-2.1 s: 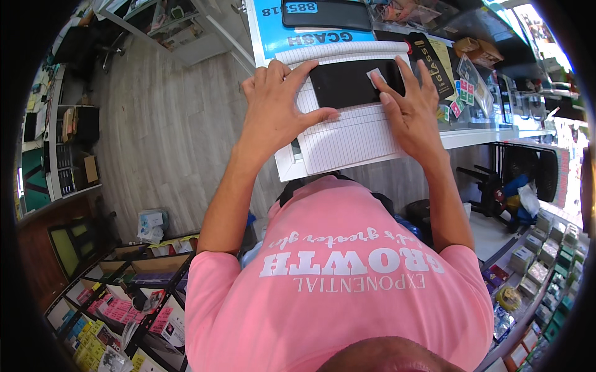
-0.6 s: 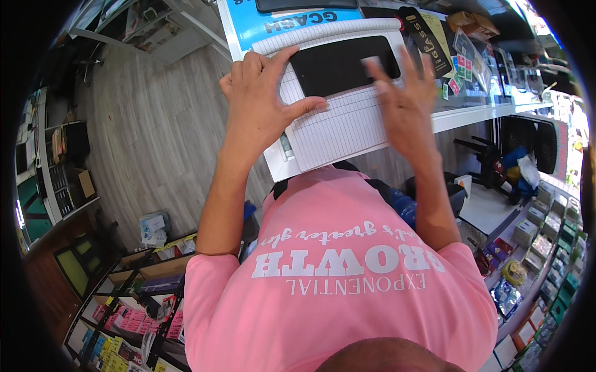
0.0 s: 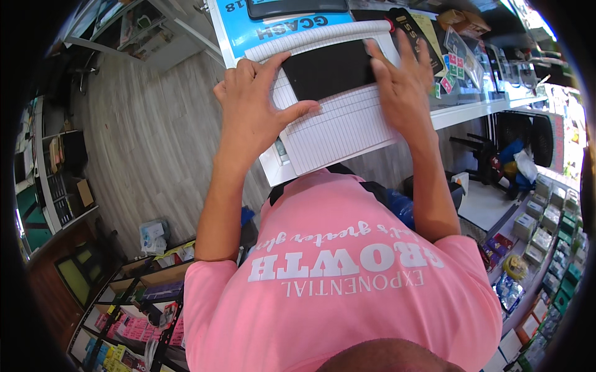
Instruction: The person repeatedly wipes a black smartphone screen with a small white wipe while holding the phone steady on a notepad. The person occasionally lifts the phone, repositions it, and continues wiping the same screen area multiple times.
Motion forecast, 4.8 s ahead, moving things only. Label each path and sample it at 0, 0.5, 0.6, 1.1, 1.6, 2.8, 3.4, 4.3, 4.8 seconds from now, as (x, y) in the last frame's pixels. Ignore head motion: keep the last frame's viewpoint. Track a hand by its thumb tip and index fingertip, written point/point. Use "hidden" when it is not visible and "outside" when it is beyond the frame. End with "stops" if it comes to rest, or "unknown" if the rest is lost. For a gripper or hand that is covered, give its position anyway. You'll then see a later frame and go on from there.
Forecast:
small white wipe: (371, 46) (333, 60) (371, 46) (359, 46) (373, 75) (305, 84) (320, 84) (315, 93) (297, 64)
left hand: (313, 111)/(288, 58) (313, 114)/(286, 58) (312, 118)/(282, 61) (305, 122)/(276, 65) (302, 123)/(275, 64) (312, 113)/(289, 51) (317, 115)/(292, 50) (319, 115)/(283, 51) (315, 112)/(286, 57)
right hand: (366, 68)/(359, 48) (354, 83)/(341, 63) (375, 69)/(364, 50) (379, 71)/(360, 55) (395, 82)/(370, 74) (335, 92)/(310, 79) (342, 94)/(316, 87) (338, 100)/(313, 91) (320, 81)/(296, 70)

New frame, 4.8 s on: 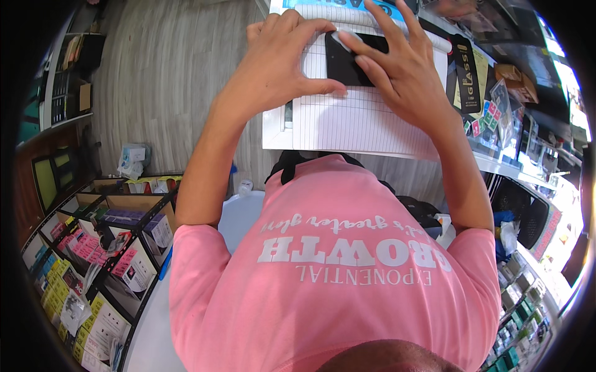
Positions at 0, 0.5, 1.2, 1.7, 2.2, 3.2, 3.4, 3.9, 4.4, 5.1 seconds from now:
small white wipe: (343, 39) (351, 37) (390, 49) (397, 47) (409, 76) (414, 74) (418, 62) (406, 60) (351, 67) (390, 60)
left hand: (340, 92)/(335, 28) (339, 93)/(333, 30) (340, 91)/(334, 29) (342, 91)/(334, 28) (347, 93)/(337, 27) (409, 58)/(403, 67) (400, 52)/(396, 60) (340, 94)/(331, 28) (341, 92)/(332, 28) (340, 103)/(343, 29)
right hand: (359, 65)/(339, 44) (369, 61)/(351, 38) (386, 69)/(378, 45) (398, 71)/(398, 47) (401, 95)/(408, 75) (424, 82)/(428, 51) (426, 68)/(426, 53) (410, 72)/(409, 61) (366, 88)/(357, 64) (402, 80)/(391, 55)

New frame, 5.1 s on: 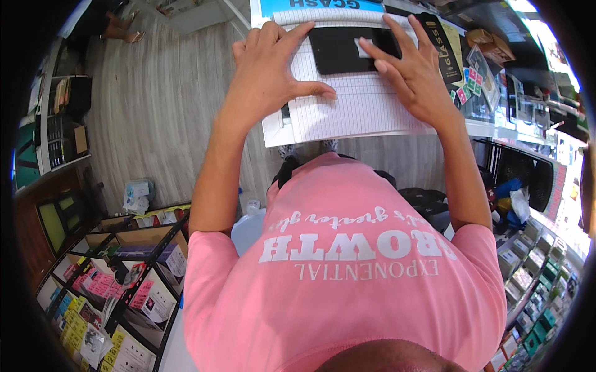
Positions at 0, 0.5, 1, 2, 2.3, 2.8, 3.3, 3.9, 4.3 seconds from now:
small white wipe: (364, 47) (336, 67) (393, 53) (379, 34) (340, 36) (399, 43) (335, 45) (378, 33) (382, 34)
left hand: (327, 97)/(316, 28) (323, 100)/(312, 27) (329, 87)/(314, 28) (325, 87)/(310, 31) (324, 89)/(309, 32) (321, 91)/(306, 33) (320, 90)/(303, 32) (315, 92)/(299, 34) (313, 91)/(299, 33)
right hand: (380, 63)/(364, 43) (360, 85)/(342, 66) (404, 70)/(393, 48) (389, 53)/(379, 32) (351, 55)/(340, 35) (400, 62)/(394, 42) (346, 68)/(334, 46) (390, 50)/(371, 32) (397, 49)/(377, 31)

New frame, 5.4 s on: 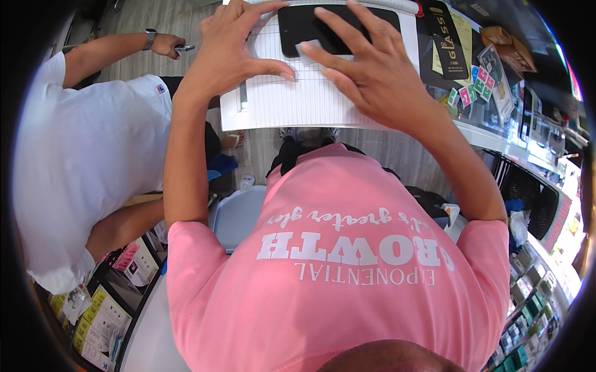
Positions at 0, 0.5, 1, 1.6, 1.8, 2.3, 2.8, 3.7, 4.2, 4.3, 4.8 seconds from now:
small white wipe: (308, 49) (381, 39) (340, 48) (322, 19) stops
left hand: (291, 72)/(283, 6) (295, 63)/(282, 5) (295, 78)/(294, 8) (282, 20)/outside (304, 3)/outside (429, 38)/(427, 15) (213, 148)/(178, 150) (215, 227)/(207, 225) (253, 196)/(257, 191) (243, 202)/(246, 197) (263, 181)/(262, 176)
right hand: (333, 76)/(311, 50) (394, 62)/(383, 38) (355, 73)/(345, 46) (328, 25)/(331, 14) (343, 15)/(347, 8) (512, 127)/(503, 106) (444, 128)/(425, 120) (334, 194)/(315, 188) (361, 170)/(345, 164) (363, 169)/(346, 163) (366, 178)/(346, 160)

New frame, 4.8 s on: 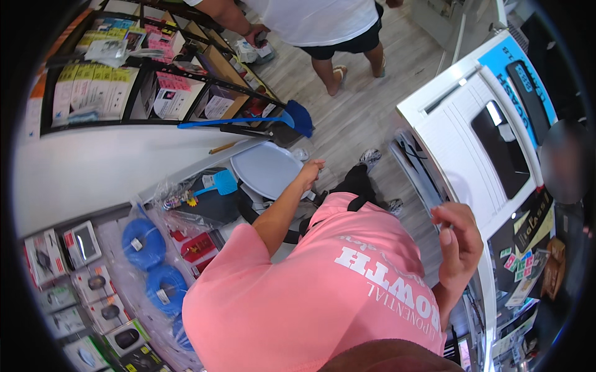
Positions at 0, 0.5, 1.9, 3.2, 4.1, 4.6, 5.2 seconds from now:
small white wipe: (507, 134) (507, 134) (507, 134) (507, 134) (490, 134) (498, 141) (492, 119)
left hand: (323, 164)/(326, 161) (312, 136)/(314, 143) (286, 77)/(287, 76) (462, 124)/(480, 86) (468, 143)/(493, 103) stops
right hand: (438, 234)/(437, 211) (447, 196)/(445, 172) (427, 208)/(461, 164) (508, 172)/(518, 151) (493, 157)/(495, 139) (494, 158)/(496, 141) (489, 142)/(487, 126)

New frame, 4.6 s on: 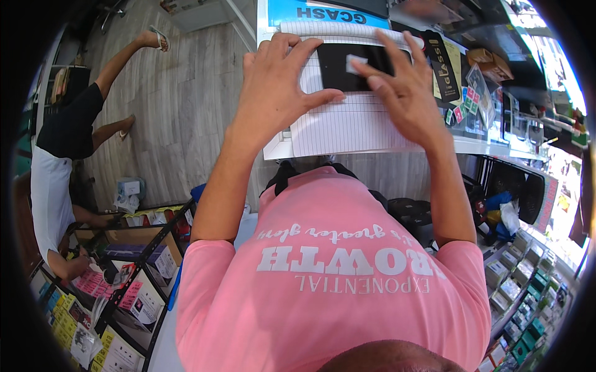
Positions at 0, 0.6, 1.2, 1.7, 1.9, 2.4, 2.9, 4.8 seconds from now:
small white wipe: (356, 65) (332, 55) (403, 58) (356, 79) (400, 63) (398, 53) (398, 87) (467, 91)
left hand: (338, 98)/(319, 41) (337, 98)/(320, 41) (332, 99)/(316, 43) (326, 102)/(313, 43) (323, 104)/(307, 46) (320, 104)/(305, 45) (318, 103)/(310, 43) (466, 70)/(470, 69)
right hand: (368, 82)/(353, 64) (350, 77)/(333, 61) (407, 74)/(401, 55) (364, 107)/(353, 84) (405, 88)/(395, 67) (413, 70)/(397, 53) (410, 109)/(393, 91) (460, 106)/(461, 91)

